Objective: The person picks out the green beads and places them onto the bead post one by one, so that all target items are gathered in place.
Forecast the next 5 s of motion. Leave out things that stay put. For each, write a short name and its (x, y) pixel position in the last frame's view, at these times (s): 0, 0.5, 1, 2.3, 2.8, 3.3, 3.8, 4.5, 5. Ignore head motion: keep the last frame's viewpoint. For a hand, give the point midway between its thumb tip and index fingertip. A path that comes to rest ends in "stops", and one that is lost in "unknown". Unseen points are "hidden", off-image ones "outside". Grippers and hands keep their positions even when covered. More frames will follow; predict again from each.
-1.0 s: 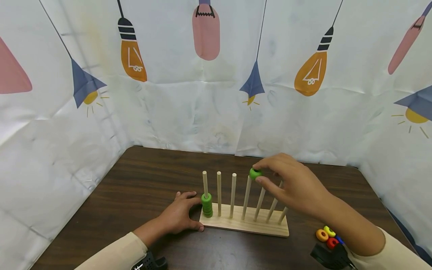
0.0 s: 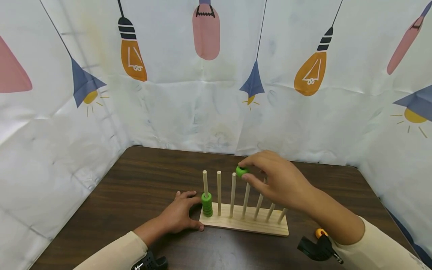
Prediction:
green ring bead: (242, 171) (235, 171) (227, 170) (204, 170) (204, 176) (206, 193) stops
right hand: (235, 175) (228, 174) (220, 173) (197, 173) (196, 173) (219, 167) (256, 164) (306, 173) (317, 199)

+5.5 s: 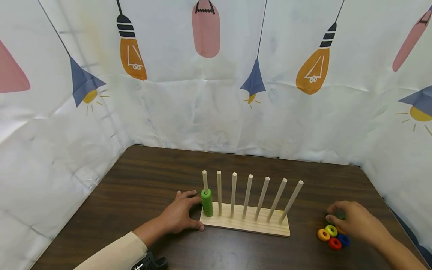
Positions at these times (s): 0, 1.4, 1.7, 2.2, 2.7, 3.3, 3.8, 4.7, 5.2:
green ring bead: hidden (326, 215) (322, 211) (320, 199) (321, 186) (318, 181) (313, 179) (300, 178) (292, 177)
right hand: (322, 219) (318, 217) (315, 215) (312, 203) (313, 191) (311, 186) (305, 183) (292, 181) (283, 180)

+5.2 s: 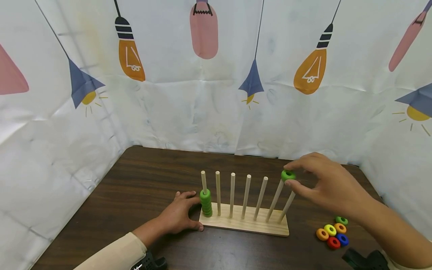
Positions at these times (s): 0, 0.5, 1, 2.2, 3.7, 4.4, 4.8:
green ring bead: (288, 176) (281, 176) (273, 175) (255, 174) (237, 170) (224, 170) (217, 168)
right hand: (281, 180) (274, 179) (266, 178) (248, 177) (229, 173) (215, 173) (209, 170)

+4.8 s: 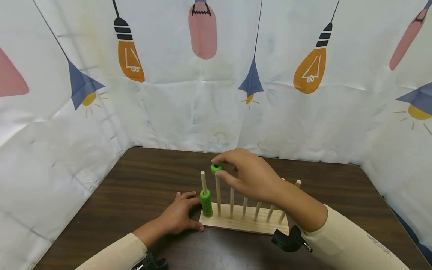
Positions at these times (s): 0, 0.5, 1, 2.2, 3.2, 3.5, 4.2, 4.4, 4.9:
green ring bead: (217, 168) (208, 168) (203, 170) (205, 189) stops
right hand: (208, 171) (198, 171) (194, 174) (252, 164) (332, 183) (338, 193) (334, 220) (335, 221) (338, 221)

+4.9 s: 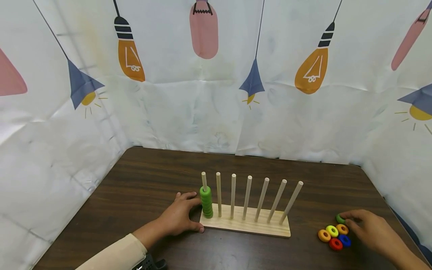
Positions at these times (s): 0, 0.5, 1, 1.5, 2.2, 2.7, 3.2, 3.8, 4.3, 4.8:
green ring bead: (341, 219) (340, 216) (337, 212) (331, 204) (327, 194) (324, 187) (321, 182) (315, 181) (307, 179) (298, 179)
right hand: (339, 222) (335, 220) (331, 215) (325, 208) (321, 199) (319, 192) (318, 189) (312, 187) (301, 184) (292, 183)

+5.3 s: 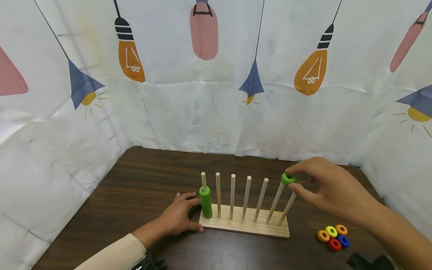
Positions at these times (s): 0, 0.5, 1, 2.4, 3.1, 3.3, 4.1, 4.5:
green ring bead: (288, 178) (281, 179) (273, 178) (250, 175) (237, 174) (234, 173) (218, 171) (209, 171)
right hand: (284, 184) (276, 184) (268, 184) (244, 179) (231, 178) (227, 177) (211, 176) (202, 175)

